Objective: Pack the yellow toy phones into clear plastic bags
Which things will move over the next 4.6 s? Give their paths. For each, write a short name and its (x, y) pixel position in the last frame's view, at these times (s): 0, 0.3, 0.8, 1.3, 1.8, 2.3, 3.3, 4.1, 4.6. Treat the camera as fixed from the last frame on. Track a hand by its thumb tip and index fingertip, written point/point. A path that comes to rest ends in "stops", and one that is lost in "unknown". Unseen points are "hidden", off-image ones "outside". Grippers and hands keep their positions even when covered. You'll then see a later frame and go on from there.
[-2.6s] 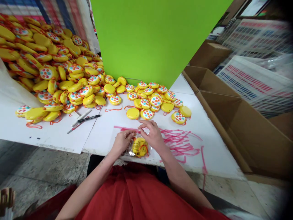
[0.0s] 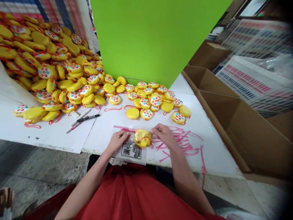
yellow toy in clear bag: (143, 139) (229, 104) hidden hidden hidden hidden hidden hidden hidden
yellow toy phone: (178, 117) (178, 117) (164, 119) (158, 122) (142, 125) (135, 138) (135, 148) (138, 147) (136, 144)
clear plastic bag: (131, 149) (131, 149) (130, 147) (131, 145) (131, 146) (132, 146) (134, 147) (137, 147) (136, 144)
pink adhesive backing strip: hidden (135, 132) (135, 132) (135, 132) hidden hidden (135, 131) (141, 127) hidden
right hand: (154, 129)/(156, 131) (208, 116)/(212, 112) (158, 121)/(161, 114) (158, 124)/(161, 115) (145, 127)/(147, 119) (138, 130)/(135, 129) (143, 129)/(141, 126) (146, 124)/(142, 120) (177, 125)/(180, 123)

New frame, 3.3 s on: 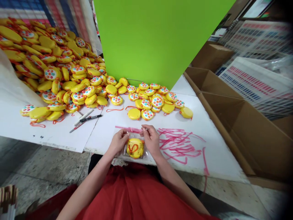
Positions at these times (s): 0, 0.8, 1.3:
pink adhesive backing strip: (136, 131) (142, 127) hidden
left hand: (130, 133)/(128, 132) (132, 133)/(136, 130) (131, 132)/(131, 133)
right hand: (144, 129)/(142, 126) (147, 124)/(143, 120) (178, 126)/(181, 124)

